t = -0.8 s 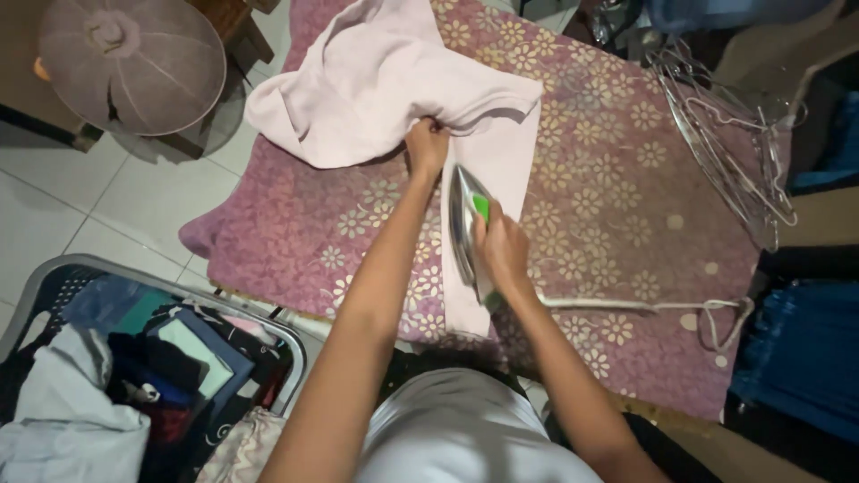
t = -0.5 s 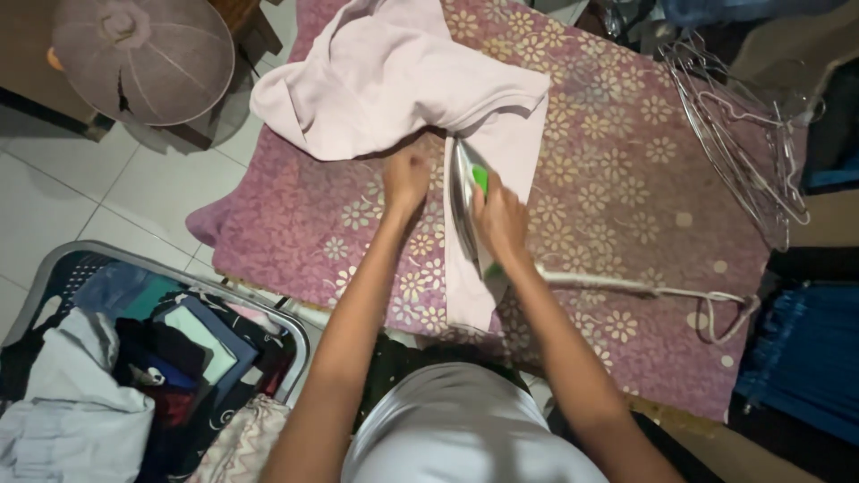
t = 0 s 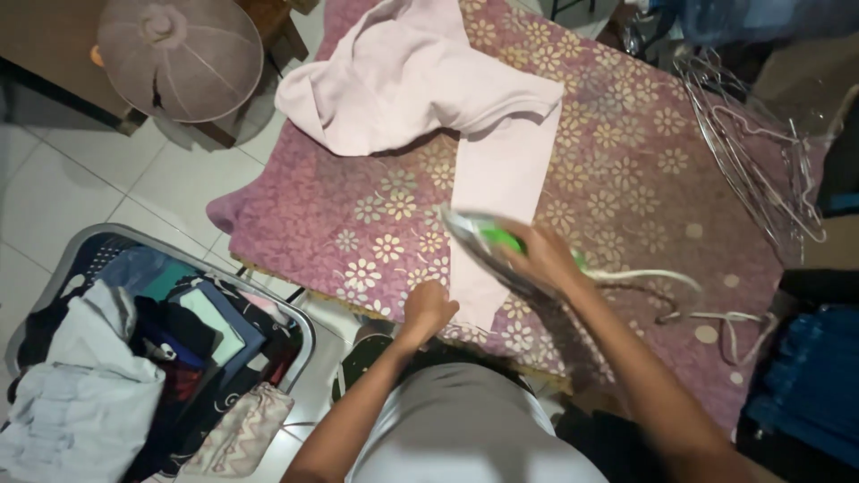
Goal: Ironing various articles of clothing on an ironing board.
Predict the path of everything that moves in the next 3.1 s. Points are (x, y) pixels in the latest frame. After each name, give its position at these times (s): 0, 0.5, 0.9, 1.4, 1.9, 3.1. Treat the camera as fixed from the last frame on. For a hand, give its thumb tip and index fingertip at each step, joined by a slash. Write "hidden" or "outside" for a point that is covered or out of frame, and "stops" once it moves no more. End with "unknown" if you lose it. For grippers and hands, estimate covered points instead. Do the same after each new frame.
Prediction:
green and white clothes iron: (510, 252) (442, 250) (546, 269) (481, 219) (502, 175) (472, 300)
left hand: (452, 302)/(442, 304) (404, 266)/(402, 273) (437, 274)/(436, 280) (479, 306)/(482, 299) (469, 325)/(480, 310) (418, 281)/(418, 274)
right hand: (501, 246)/(499, 223) (420, 259)/(413, 239) (530, 273)/(527, 249) (469, 220)/(463, 196) (475, 165)/(479, 147) (437, 319)/(438, 293)

